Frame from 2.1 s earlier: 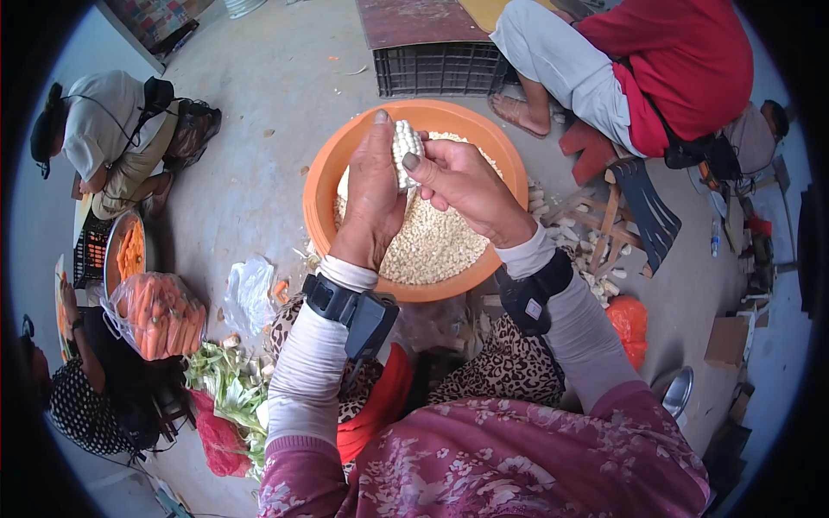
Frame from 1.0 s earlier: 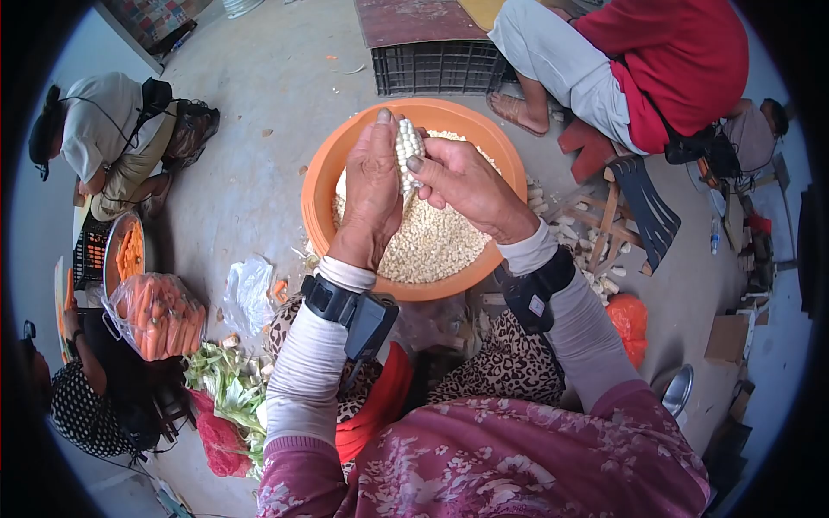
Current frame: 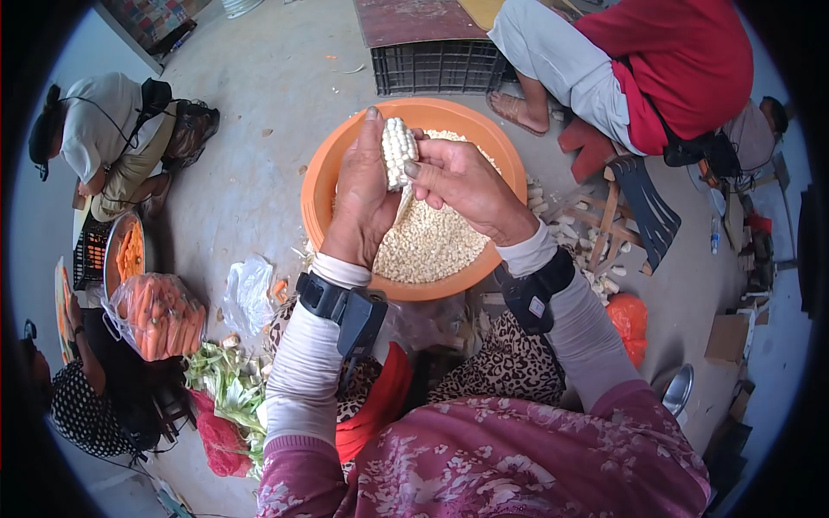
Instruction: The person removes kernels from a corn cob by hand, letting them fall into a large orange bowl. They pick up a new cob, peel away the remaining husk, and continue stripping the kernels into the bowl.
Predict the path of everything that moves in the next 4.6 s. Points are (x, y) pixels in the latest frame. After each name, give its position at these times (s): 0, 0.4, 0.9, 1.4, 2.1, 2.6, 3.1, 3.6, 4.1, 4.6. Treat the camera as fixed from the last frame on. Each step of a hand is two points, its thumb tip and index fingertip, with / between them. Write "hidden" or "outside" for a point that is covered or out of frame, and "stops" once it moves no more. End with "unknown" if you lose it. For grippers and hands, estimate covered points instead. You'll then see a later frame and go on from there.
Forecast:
short white corn cob piece: (399, 152) (402, 151) (401, 151) (402, 151) (406, 151) (404, 153) (380, 138) (435, 159) (457, 143) (464, 138)
left hand: (371, 112)/(405, 125) (376, 115)/(406, 127) (372, 115)/(405, 127) (372, 112)/(406, 126) (374, 114)/(412, 128) (378, 115)/(409, 126) (358, 102)/(383, 111) (395, 123)/(438, 135) (432, 135)/(459, 157) (450, 149)/(468, 157)
right hand: (407, 166)/(398, 170) (400, 168)/(398, 172) (402, 167)/(395, 168) (419, 171)/(406, 176) (413, 169)/(405, 172) (425, 175)/(407, 156) (430, 168)/(425, 143) (444, 120)/(428, 120) (473, 106)/(455, 102) (482, 111)/(464, 100)

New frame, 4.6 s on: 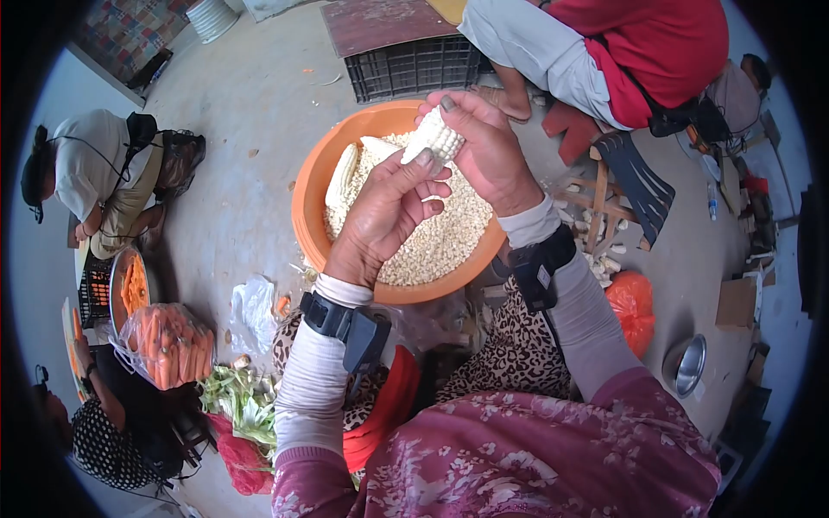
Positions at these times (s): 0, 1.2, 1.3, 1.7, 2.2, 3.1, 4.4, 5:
short white corn cob piece: (434, 139) (432, 145) (432, 146) (438, 143) (442, 155) (441, 161) stops
left hand: (421, 152)/(440, 156) (419, 142)/(432, 156) (425, 147)/(432, 162) (432, 154)/(442, 160) (440, 166)/(446, 164) (422, 175)/(438, 169) (442, 164)/(455, 176) (432, 179)/(447, 169)
right hand: (448, 108)/(430, 100) (442, 111)/(428, 108) (441, 111)/(426, 108) (449, 107)/(432, 106) (430, 110)/(431, 107) (423, 120)/(421, 123) (433, 110)/(424, 114) (422, 116)/(423, 113)

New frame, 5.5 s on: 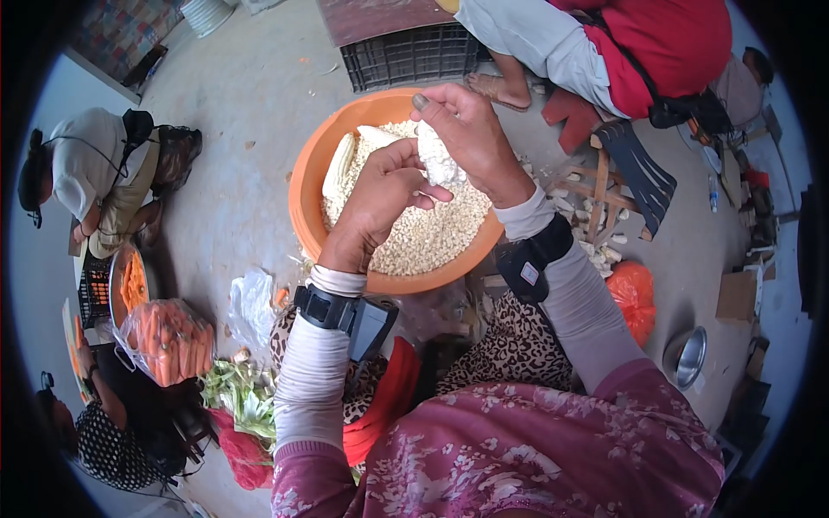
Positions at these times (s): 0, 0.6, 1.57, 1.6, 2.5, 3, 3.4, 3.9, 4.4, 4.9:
left hand: (421, 174)/(439, 160) (444, 159)/(450, 162) (444, 150)/(451, 156) (444, 150)/(451, 155) (428, 167)/(450, 144) (427, 180)/(447, 153) (438, 150)/(447, 155) (441, 158)/(451, 162) (426, 171)/(444, 165) (424, 178)/(444, 154)
right hand: (417, 104)/(417, 101) (427, 96)/(422, 100) (447, 81)/(435, 91) (447, 81)/(436, 91) (412, 108)/(412, 100) (416, 100)/(415, 96) (431, 95)/(422, 93) (428, 92)/(423, 92) (409, 109)/(410, 105) (418, 101)/(417, 99)

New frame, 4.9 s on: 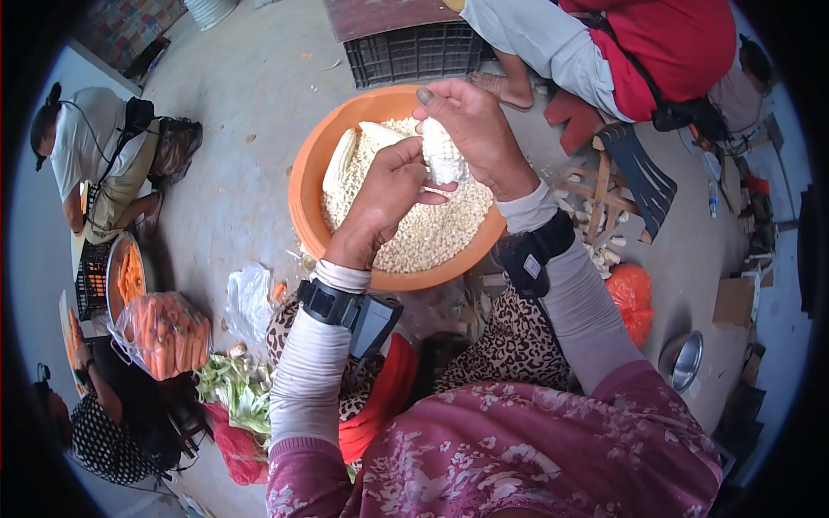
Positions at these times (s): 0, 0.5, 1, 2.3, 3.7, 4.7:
short white corn cob piece: (443, 152) (451, 139) (455, 145) (447, 152) (416, 138) (417, 142)
left hand: (426, 175)/(447, 151) (423, 139)/(448, 139) (434, 144)/(455, 150) (453, 162)/(457, 154) (437, 169)/(427, 157) (435, 171)/(423, 151)
right hand: (423, 96)/(421, 95) (448, 80)/(432, 83) (450, 77)/(429, 83) (443, 82)/(422, 89) (443, 101)/(413, 100) (430, 97)/(408, 106)

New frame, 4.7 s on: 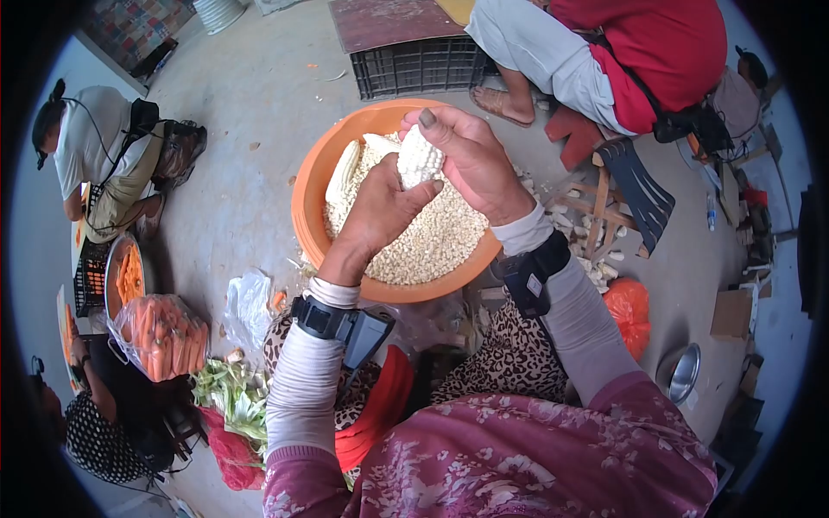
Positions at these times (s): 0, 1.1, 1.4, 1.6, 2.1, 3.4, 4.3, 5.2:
right hand: (433, 113)/(411, 121) (445, 110)/(421, 118) (416, 131)/(413, 120) (417, 136)/(412, 124) (423, 126)/(412, 129) (426, 123)/(411, 121) (431, 126)/(412, 126) (437, 109)/(413, 127)

